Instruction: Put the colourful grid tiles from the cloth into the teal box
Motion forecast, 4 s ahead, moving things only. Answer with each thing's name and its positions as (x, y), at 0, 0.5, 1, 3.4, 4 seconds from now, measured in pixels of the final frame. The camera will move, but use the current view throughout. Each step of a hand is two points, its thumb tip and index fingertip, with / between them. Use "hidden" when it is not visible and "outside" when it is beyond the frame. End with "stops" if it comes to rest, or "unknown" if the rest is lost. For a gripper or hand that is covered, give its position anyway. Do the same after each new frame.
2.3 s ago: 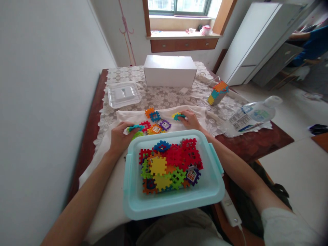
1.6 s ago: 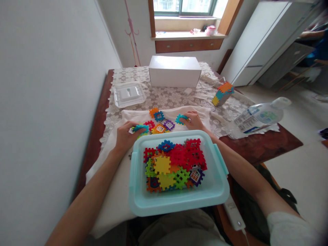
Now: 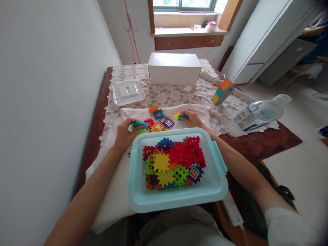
stack of grid tiles with teal top: (138, 126) (140, 126) (138, 127) (155, 173) (155, 173)
stack of teal and yellow tiles: (181, 117) (181, 118) (181, 119) (176, 180) (176, 180)
orange window tile: (159, 126) (159, 126) (159, 126) (153, 130) (148, 129)
left hand: (141, 126)/(138, 126) (141, 126)/(139, 127) (143, 127)/(140, 127) (146, 128)/(146, 121) (150, 133)/(148, 123)
right hand: (178, 118)/(180, 119) (178, 118)/(179, 119) (178, 119)/(177, 117) (160, 125)/(161, 122) (165, 130)/(165, 124)

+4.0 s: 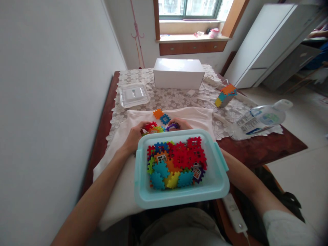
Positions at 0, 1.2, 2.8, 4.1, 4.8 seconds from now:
blue grid tile: (165, 119) (165, 119) (167, 127) hidden (177, 125)
purple window tile: (173, 126) (194, 132) (193, 145) stops
red grid tile: (150, 126) (156, 140) stops
orange window tile: (153, 131) (159, 148) stops
lime green grid tile: hidden (164, 130) (168, 130) hidden (177, 123)
left hand: (155, 135)/(153, 125) (147, 134)/(155, 133) (158, 140)/(161, 133) (157, 142)/(158, 133) (150, 135)/(154, 130)
right hand: (170, 131)/(169, 126) (194, 129)/(182, 129) (171, 134)/(167, 126) unknown

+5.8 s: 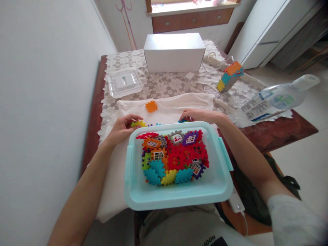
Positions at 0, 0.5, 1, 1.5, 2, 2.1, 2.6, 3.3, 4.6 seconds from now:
blue grid tile: (182, 121) (183, 102) (176, 167) stops
lime green grid tile: (183, 112) (187, 105) (192, 154) stops
plain yellow tile: (138, 124) (127, 115) (152, 155) stops
bunch of teal and purple tiles: hidden (159, 124) (159, 124) (163, 123) (165, 122) (166, 122) (170, 121) (175, 114) (178, 119)
left hand: (144, 128)/(141, 120) (126, 113)/(121, 107) (138, 134)/(144, 125) (148, 148)/(154, 132) (146, 132)/(150, 124) (146, 135)/(150, 126) (146, 134)/(149, 126) (144, 135)/(148, 125) (144, 131)/(147, 119)
right hand: (187, 129)/(180, 124) (187, 107)/(185, 100) (206, 141)/(178, 130) (172, 132)/(163, 127) (171, 132)/(163, 126) (170, 130)/(164, 124) (172, 128)/(164, 121) (174, 113)/(171, 112) (175, 124)/(169, 116)

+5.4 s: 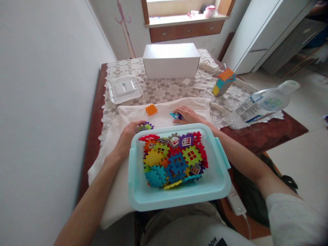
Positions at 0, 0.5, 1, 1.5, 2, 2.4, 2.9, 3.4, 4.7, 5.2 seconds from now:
plain orange tile: (151, 109) (151, 109) (151, 109) (151, 109) (157, 119) (164, 126) (162, 126) (171, 122) (173, 115) (165, 107)
bunch of purple, green and grey tiles: (146, 126) (142, 130) (160, 153) (164, 158) stops
bunch of teal and purple tiles: (176, 116) (180, 117) (187, 152) (187, 145) stops
red grid tile: hidden hidden hidden hidden hidden hidden hidden (156, 128) (156, 119) (156, 108)
left hand: (145, 135)/(146, 124) (146, 135)/(144, 129) (147, 148)/(150, 129) (154, 124)/(151, 115) (159, 120)/(160, 119) (165, 132)/(167, 129) (159, 121)/(159, 121) (160, 128)/(166, 122) (158, 121)/(157, 117) (160, 106)/(158, 104)
right hand: (173, 122)/(172, 116) (178, 120)/(176, 115) (211, 114)/(185, 114) (170, 127)/(167, 124) (173, 132)/(167, 127) (172, 132)/(164, 124) (171, 134)/(163, 129) (171, 127)/(171, 122) (175, 117)/(171, 116) (165, 108)/(164, 105)

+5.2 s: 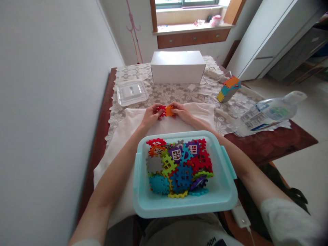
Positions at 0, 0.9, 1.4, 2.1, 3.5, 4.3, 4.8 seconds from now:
plain orange tile: (170, 111) (169, 114) (168, 114) (168, 112) (167, 111) (168, 116) (167, 118)
left hand: (165, 109)/(163, 107) (169, 118)/(166, 113) (169, 119)/(164, 115) (170, 119)/(164, 116) (167, 113)/(161, 108) (168, 115)/(164, 110) (168, 115)/(164, 115)

